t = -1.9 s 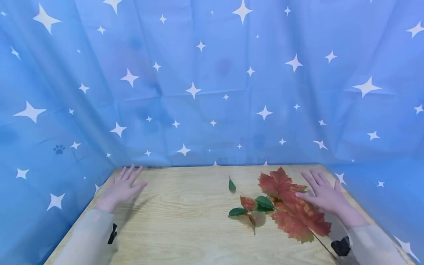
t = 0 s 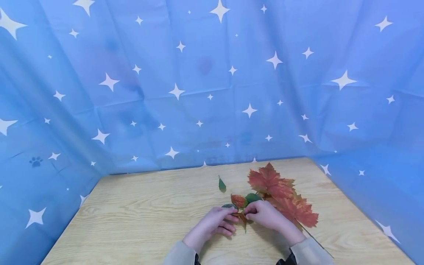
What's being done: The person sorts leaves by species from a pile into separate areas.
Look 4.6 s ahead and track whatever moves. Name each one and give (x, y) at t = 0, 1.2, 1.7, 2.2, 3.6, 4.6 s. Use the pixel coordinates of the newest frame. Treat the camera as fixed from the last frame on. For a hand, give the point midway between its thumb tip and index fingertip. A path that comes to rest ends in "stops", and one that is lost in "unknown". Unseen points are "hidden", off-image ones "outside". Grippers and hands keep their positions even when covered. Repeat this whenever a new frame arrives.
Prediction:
small red leaf: (242, 219) (230, 222) (231, 222) (231, 222) (193, 203) (148, 192)
left hand: (242, 210) (235, 217) (236, 217) (236, 216) (198, 198) (151, 189)

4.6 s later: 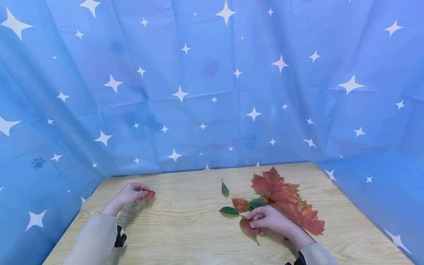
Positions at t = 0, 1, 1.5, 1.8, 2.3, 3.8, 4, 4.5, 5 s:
small red leaf: (248, 228) (248, 228) (248, 227) (246, 226) (236, 207) (182, 182) (176, 183) (168, 189) (166, 198)
right hand: (254, 222) (254, 221) (253, 220) (251, 218) (240, 202) (187, 177) (181, 178) (174, 184) (171, 193)

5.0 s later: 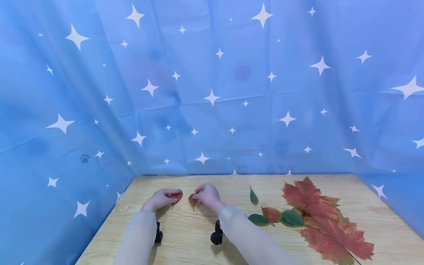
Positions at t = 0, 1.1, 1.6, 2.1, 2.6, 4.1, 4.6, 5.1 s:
left hand: (183, 196) (184, 195) (185, 193) (181, 189) (173, 188) (272, 197) (285, 214) (286, 215)
right hand: (199, 195) (196, 200) (196, 197) (197, 193) (220, 189) (306, 205) (304, 208) (303, 205)

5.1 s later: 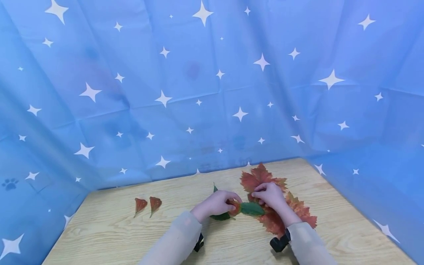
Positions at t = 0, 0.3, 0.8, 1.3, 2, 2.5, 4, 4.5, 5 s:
small red leaf: (235, 207) (236, 205) (236, 197) (229, 192) (194, 185) (176, 192) (170, 203) stops
small red leaf: (253, 197) (253, 195) (253, 194) (254, 195) (253, 194) (253, 195) (253, 194) (243, 183) (222, 180)
left hand: (244, 206) (246, 203) (245, 195) (237, 189) (202, 182) (183, 188) (177, 203) stops
right hand: (259, 193) (260, 191) (261, 191) (262, 191) (261, 191) (261, 191) (261, 190) (250, 179) (229, 176)

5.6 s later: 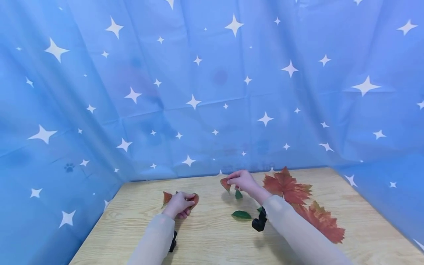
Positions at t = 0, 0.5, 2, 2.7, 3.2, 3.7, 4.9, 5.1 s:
small red leaf: (226, 184) (216, 187) (205, 197) stops
left hand: (199, 199) (200, 199) (200, 198) (201, 198) (201, 186) (224, 184) (248, 214) (247, 213)
right hand: (232, 180) (222, 183) (211, 197) (211, 198) (215, 183) (242, 175) (280, 208) (280, 209)

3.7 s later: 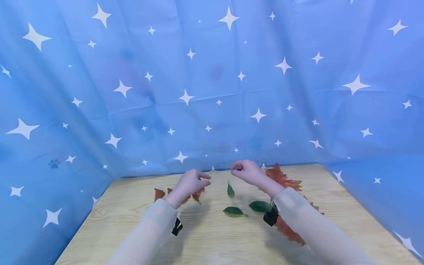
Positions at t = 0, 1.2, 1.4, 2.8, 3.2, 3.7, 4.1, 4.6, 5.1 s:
green oval leaf: (263, 206) (267, 206) (267, 206) (268, 198) stops
left hand: (216, 181) (240, 210) (239, 209) (237, 215) (238, 215) (237, 215) (238, 216) (239, 209) (232, 213)
right hand: (235, 172) (271, 204) (271, 205) (275, 198) stops

